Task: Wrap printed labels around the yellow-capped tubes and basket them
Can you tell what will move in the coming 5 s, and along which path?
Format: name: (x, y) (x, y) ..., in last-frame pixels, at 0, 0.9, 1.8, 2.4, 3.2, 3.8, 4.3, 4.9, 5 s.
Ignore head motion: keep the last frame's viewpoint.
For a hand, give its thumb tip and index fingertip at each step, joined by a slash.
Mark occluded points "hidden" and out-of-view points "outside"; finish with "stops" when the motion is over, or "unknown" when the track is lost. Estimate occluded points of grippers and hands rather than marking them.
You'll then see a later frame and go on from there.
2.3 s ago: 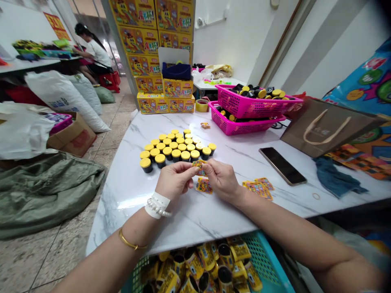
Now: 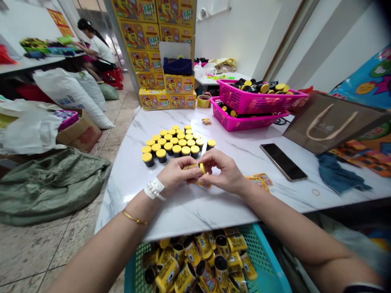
yellow printed label sleeve: (194, 168) (198, 162) (198, 169) (198, 177) (204, 211) hidden hidden hidden hidden
yellow-capped black tube: (199, 168) (200, 163) (199, 170) (199, 178) (204, 214) hidden hidden hidden hidden
yellow printed label sleeve: (203, 182) (203, 182) (203, 182) (203, 182) (203, 182) (201, 176) (201, 167) (204, 160) (204, 160)
left hand: (205, 170)/(200, 169) (196, 157)/(197, 155) (199, 157)/(199, 174) (202, 159)/(199, 177) (212, 200)/(212, 196) (204, 171)/(197, 171) (196, 159)/(193, 165) (196, 160)/(199, 163) (197, 159)/(199, 163)
right hand: (198, 177)/(200, 164) (202, 165)/(201, 160) (201, 178)/(200, 173) (202, 180)/(198, 172) (206, 170)/(205, 164) (204, 174)/(205, 176) (201, 160)/(208, 167) (207, 155)/(212, 169) (208, 156)/(213, 169)

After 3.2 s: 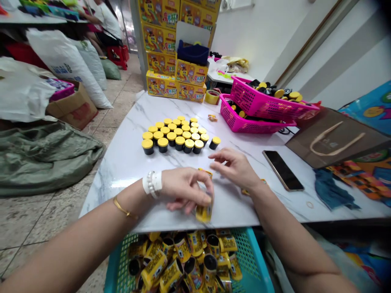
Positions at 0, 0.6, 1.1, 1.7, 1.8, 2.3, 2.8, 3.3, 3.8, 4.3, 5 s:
yellow printed label sleeve: (205, 173) (203, 172) (206, 163) (211, 156) (211, 156) (202, 154) (198, 156) (198, 156) (201, 160) (195, 152) (195, 154)
yellow-capped black tube: (214, 142) (214, 142) (214, 142) (214, 142) (214, 142) (214, 142) (219, 146) (214, 160) (211, 167) (211, 152) (209, 157)
left hand: (216, 200)/(213, 195) (206, 168)/(198, 167) (201, 154)/(196, 160) (202, 155)/(203, 158) (202, 154)/(203, 158) (201, 156)/(199, 156) (199, 157)/(191, 163) (199, 154)/(192, 161) (204, 156)/(199, 161) (193, 147)/(190, 151) (190, 147)/(191, 151)
right hand: (208, 167)/(208, 161) (205, 171)/(206, 173) (206, 156)/(211, 164) (213, 152)/(215, 167) (214, 152)/(215, 168) (203, 159)/(202, 167) (217, 149)/(216, 142) (206, 155)/(206, 159) (205, 160)/(204, 165) (211, 158)/(212, 146) (210, 162)/(211, 153)

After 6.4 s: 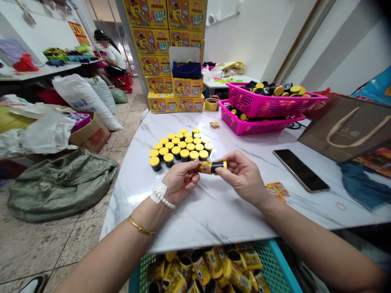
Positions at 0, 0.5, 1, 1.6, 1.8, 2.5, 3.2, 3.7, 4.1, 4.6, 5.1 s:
yellow printed label sleeve: (205, 168) (203, 171) (206, 172) (207, 174) (207, 170) (209, 174) (208, 176) (211, 178) (213, 188) hidden hidden
yellow-capped black tube: (218, 167) (214, 172) (210, 172) (209, 174) (209, 169) (211, 174) (211, 176) (212, 179) (213, 189) hidden hidden
yellow printed label sleeve: hidden hidden hidden hidden hidden hidden hidden hidden hidden (263, 190) (227, 170)
left hand: (202, 160)/(203, 167) (211, 176)/(209, 170) (212, 169)/(209, 169) (215, 178)/(215, 170) (211, 169)/(210, 166) (213, 178)/(218, 169) (212, 174)/(210, 174) (213, 167)/(208, 180) (214, 173)/(212, 189) (220, 185)/(213, 188) (219, 176)/(213, 173)
right hand: (217, 168)/(222, 163) (213, 181)/(212, 165) (213, 180)/(209, 164) (214, 176)/(213, 171) (214, 179)/(214, 166) (215, 170)/(213, 172) (215, 172)/(207, 164) (217, 183)/(214, 169) (213, 196)/(213, 185) (268, 195)/(263, 185) (234, 172)/(231, 173)

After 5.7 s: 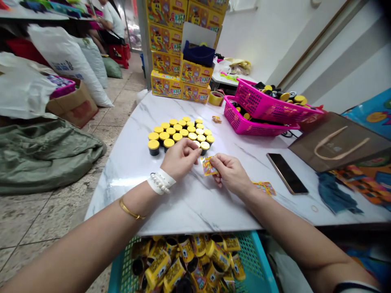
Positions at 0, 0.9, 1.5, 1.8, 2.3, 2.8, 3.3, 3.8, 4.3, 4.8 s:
yellow printed label sleeve: (209, 166) (210, 156) (210, 154) (209, 154) (210, 154) (210, 153) (201, 157) (194, 149) (195, 149) (196, 154)
yellow-capped black tube: (205, 147) (205, 147) (205, 147) (205, 147) (205, 147) (205, 147) (205, 147) (215, 144) (208, 149) (209, 153)
left hand: (204, 150)/(197, 151) (207, 147)/(198, 158) (202, 144)/(198, 154) (203, 148)/(200, 153) (201, 147)/(199, 150) (200, 145)/(195, 148) (203, 151)/(198, 158) (193, 145)/(193, 147) (194, 145)/(193, 146) (201, 148)/(197, 154)
right hand: (209, 153)/(212, 166) (217, 150)/(217, 163) (218, 149)/(218, 163) (216, 149)/(218, 162) (217, 150)/(219, 164) (217, 149)/(221, 163) (212, 146)/(209, 153) (216, 145)/(218, 138) (207, 151)/(212, 147) (209, 155)/(214, 150)

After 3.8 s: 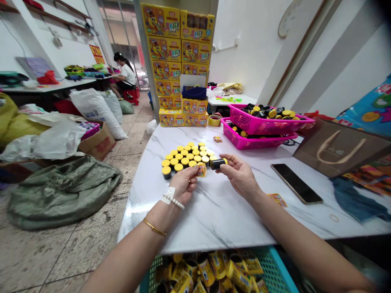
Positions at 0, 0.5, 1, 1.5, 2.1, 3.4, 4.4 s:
yellow printed label sleeve: (201, 170) (201, 169) (203, 174) (204, 173) (209, 172) (208, 178) (213, 181)
yellow-capped black tube: (218, 164) (213, 169) (213, 172) (213, 172) (216, 171) (211, 178) (214, 182)
left hand: (200, 166)/(200, 168) (200, 166)/(200, 168) (206, 168)/(204, 174) (202, 168)/(204, 171) (210, 170)/(207, 173) (216, 181)/(215, 175) (215, 172)/(214, 183)
right hand: (218, 165)/(219, 158) (212, 171)/(216, 167) (213, 174)/(217, 169) (215, 172)/(218, 170) (218, 167)/(220, 169) (215, 183)/(216, 176) (220, 184)/(221, 178)

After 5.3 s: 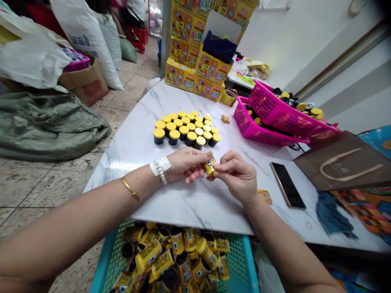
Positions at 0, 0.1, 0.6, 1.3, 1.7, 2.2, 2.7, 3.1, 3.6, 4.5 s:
yellow printed label sleeve: (210, 167) (211, 166) (202, 207) hidden hidden hidden hidden hidden hidden hidden
yellow-capped black tube: (210, 168) (211, 168) (204, 210) hidden hidden hidden hidden hidden hidden hidden
yellow-capped black tube: (215, 140) (215, 140) (215, 140) (224, 155) stops
yellow printed label sleeve: hidden hidden hidden (268, 216) (268, 214) (269, 215) (267, 216) (265, 214) (230, 163) (231, 149)
left hand: (220, 155)/(213, 170) (219, 154)/(212, 170) (215, 149)/(210, 171) (220, 180)/(209, 177) (219, 179)/(209, 179) (218, 180)/(210, 180) (218, 181)/(210, 181) (217, 183)/(210, 182) (224, 168)/(216, 160) (211, 138)/(203, 155)
right hand: (213, 175)/(218, 172) (215, 174)/(219, 174) (210, 236)/(209, 224) (227, 159)/(232, 159) (272, 212)/(270, 206) (267, 216)/(262, 215) (265, 219)/(267, 218) (265, 215)/(269, 217) (226, 163)/(235, 159) (234, 146)/(230, 164)

